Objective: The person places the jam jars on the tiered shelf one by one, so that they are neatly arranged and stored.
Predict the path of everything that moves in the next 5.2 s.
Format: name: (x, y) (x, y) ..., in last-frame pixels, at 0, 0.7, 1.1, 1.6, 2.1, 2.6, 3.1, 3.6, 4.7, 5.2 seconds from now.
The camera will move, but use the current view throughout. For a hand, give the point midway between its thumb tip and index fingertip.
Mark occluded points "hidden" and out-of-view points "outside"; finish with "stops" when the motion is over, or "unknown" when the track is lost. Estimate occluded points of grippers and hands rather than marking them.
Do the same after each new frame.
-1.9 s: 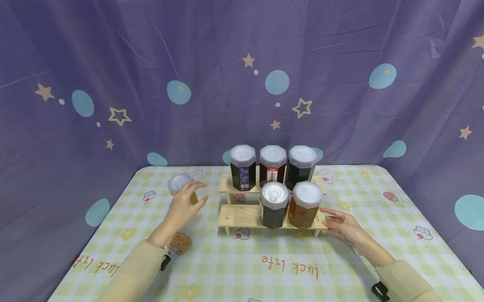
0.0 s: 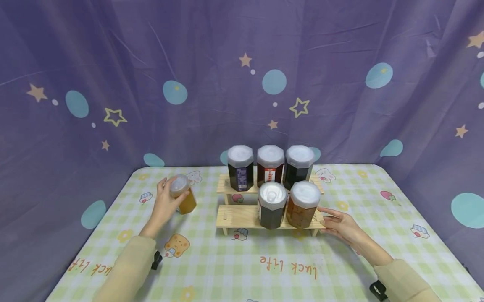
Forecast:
yellow jam jar with gray lid: (183, 194) (183, 194) (183, 194) (183, 194) (183, 192) (185, 192) (188, 194) (196, 198) (224, 203) (232, 204)
left hand: (176, 184) (176, 186) (176, 185) (176, 186) (176, 184) (178, 184) (183, 187) (190, 190) (220, 196) (228, 199)

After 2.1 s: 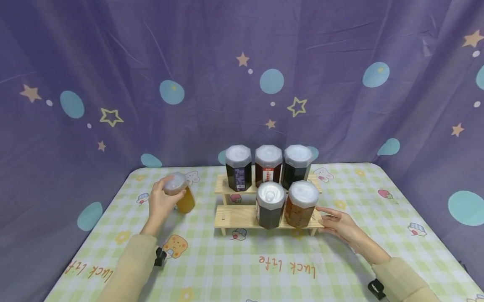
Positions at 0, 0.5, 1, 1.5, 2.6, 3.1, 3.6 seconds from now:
yellow jam jar with gray lid: (181, 193) (183, 193) (186, 195) (194, 199) (223, 203) (230, 205) (234, 206)
left hand: (173, 184) (176, 184) (180, 187) (188, 191) (218, 196) (226, 199) (231, 200)

